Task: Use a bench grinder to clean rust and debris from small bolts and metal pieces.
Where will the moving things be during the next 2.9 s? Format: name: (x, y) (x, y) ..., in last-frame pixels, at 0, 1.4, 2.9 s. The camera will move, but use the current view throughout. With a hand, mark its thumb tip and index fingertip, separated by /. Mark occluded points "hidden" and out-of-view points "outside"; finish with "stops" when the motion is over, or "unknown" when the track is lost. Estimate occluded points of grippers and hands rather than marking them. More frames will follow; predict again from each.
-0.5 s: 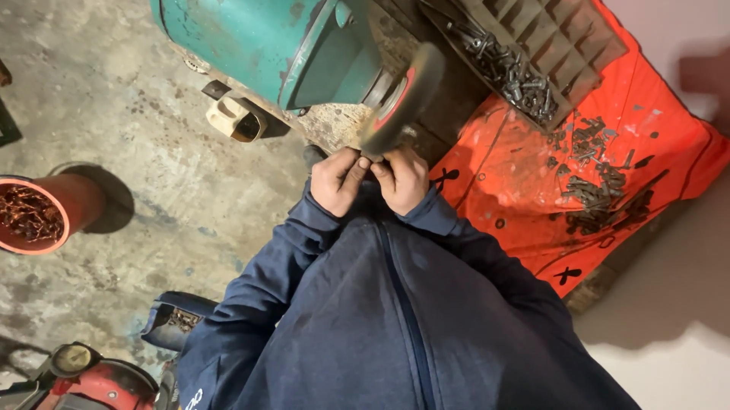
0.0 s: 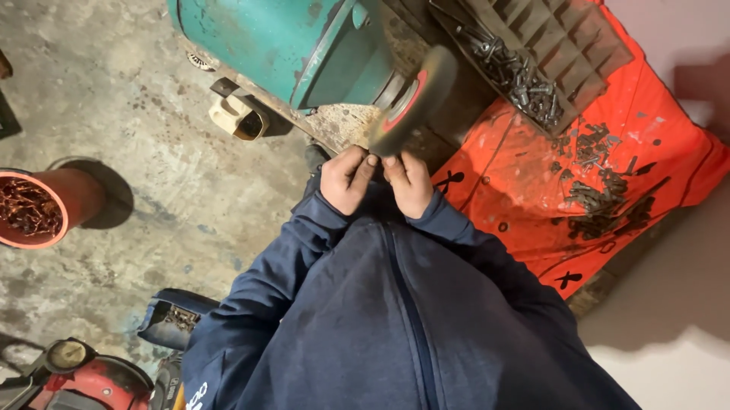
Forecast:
right hand: (387, 157)/(385, 167) (377, 167)/(383, 150) (386, 158)/(380, 173)

